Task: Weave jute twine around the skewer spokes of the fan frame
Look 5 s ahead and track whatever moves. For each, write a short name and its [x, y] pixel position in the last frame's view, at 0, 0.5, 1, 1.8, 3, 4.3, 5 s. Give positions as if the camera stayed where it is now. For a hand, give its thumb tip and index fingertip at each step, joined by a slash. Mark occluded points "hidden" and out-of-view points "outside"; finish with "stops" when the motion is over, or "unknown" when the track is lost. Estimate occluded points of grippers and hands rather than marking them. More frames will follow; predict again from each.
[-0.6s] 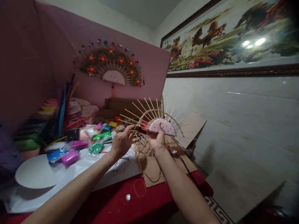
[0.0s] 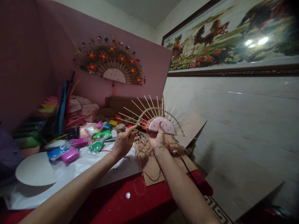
left hand: [135, 133]/[137, 126] [134, 131]/[135, 130] [137, 130]/[136, 133] [137, 129]/[135, 133] [134, 129]/[135, 135] [133, 130]/[135, 133] [132, 128]/[132, 131]
right hand: [159, 121]/[156, 122] [157, 121]/[155, 122] [157, 121]/[155, 122] [156, 121]/[153, 122] [155, 122]/[153, 122] [153, 122]/[152, 122] [151, 125]/[152, 124]

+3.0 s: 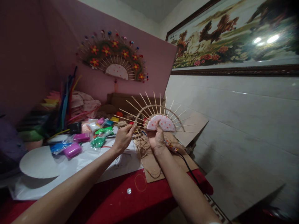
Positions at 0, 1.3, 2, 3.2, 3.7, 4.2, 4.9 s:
skewer fan frame with pink semicircle base: [160, 120] [160, 120] [161, 120] hidden [153, 121] stops
left hand: [136, 126]/[136, 132] [134, 127]/[136, 131] [134, 125]/[133, 128] [113, 119]/[114, 120] [127, 127]/[126, 131] [131, 134]/[133, 134] [129, 128]/[129, 130]

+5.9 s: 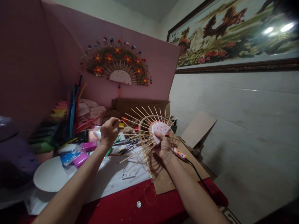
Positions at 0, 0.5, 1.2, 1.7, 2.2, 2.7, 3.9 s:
left hand: [120, 121]/[120, 122] [119, 125]/[122, 123] [131, 131]/[131, 131] [129, 128]/[129, 129] [125, 125]/[124, 126] [116, 124]/[117, 123] [126, 131]/[126, 130]
right hand: [154, 134]/[155, 133] [153, 134]/[154, 134] [152, 137]/[151, 135] stops

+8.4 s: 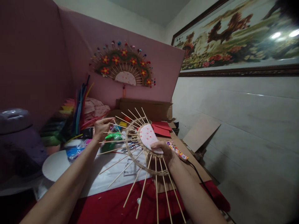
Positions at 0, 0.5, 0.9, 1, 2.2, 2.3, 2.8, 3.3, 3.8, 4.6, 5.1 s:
skewer fan frame with pink semicircle base: [146, 138] [146, 139] [145, 140] [144, 141] [146, 140] [146, 140] [147, 137] [155, 130] [164, 126] [162, 131] [124, 133]
jute twine: [120, 131] [117, 129] [115, 129] [115, 129] [131, 145] [131, 145] [136, 149] [142, 153] [146, 143] [134, 132] [146, 141]
left hand: [115, 121]/[115, 119] [112, 118]/[112, 117] [109, 119]/[111, 116] [109, 121]/[112, 117] [134, 134]/[135, 135] [136, 135]/[136, 136] unknown
right hand: [151, 147]/[145, 144] [152, 148]/[145, 146] [153, 151]/[145, 148] [152, 152]/[144, 149] [152, 151]/[143, 147] [152, 151]/[144, 147] [152, 147]/[145, 145] [152, 139]/[150, 135] [159, 130]/[157, 127] [149, 134]/[147, 137] [136, 151]/[139, 156]

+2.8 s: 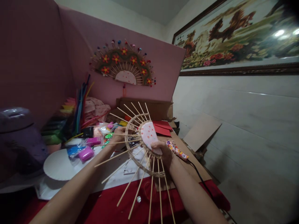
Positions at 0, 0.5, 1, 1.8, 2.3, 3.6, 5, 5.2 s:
skewer fan frame with pink semicircle base: [147, 136] [155, 129] [164, 125] [162, 130] [124, 132] [103, 124] [110, 126] [110, 127]
jute twine: [136, 148] [142, 152] [146, 142] [134, 131] [146, 140] [140, 141] [144, 141] [144, 141]
right hand: [152, 146]/[145, 144] [152, 138]/[150, 134] [159, 129]/[157, 127] [149, 133]/[147, 136] [136, 150]/[139, 154] [148, 140]/[150, 142] [142, 151]/[143, 152] [142, 156]/[142, 157]

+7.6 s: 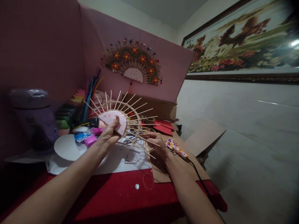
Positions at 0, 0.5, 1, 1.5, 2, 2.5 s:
jute twine: [143, 138] [144, 143] [144, 142] [148, 144] [146, 145] [144, 134]
right hand: [146, 141]/[141, 135] [146, 141]/[140, 137] [142, 140]/[139, 135] [148, 136]/[146, 125] [147, 137]/[143, 129] [143, 142]/[141, 138]

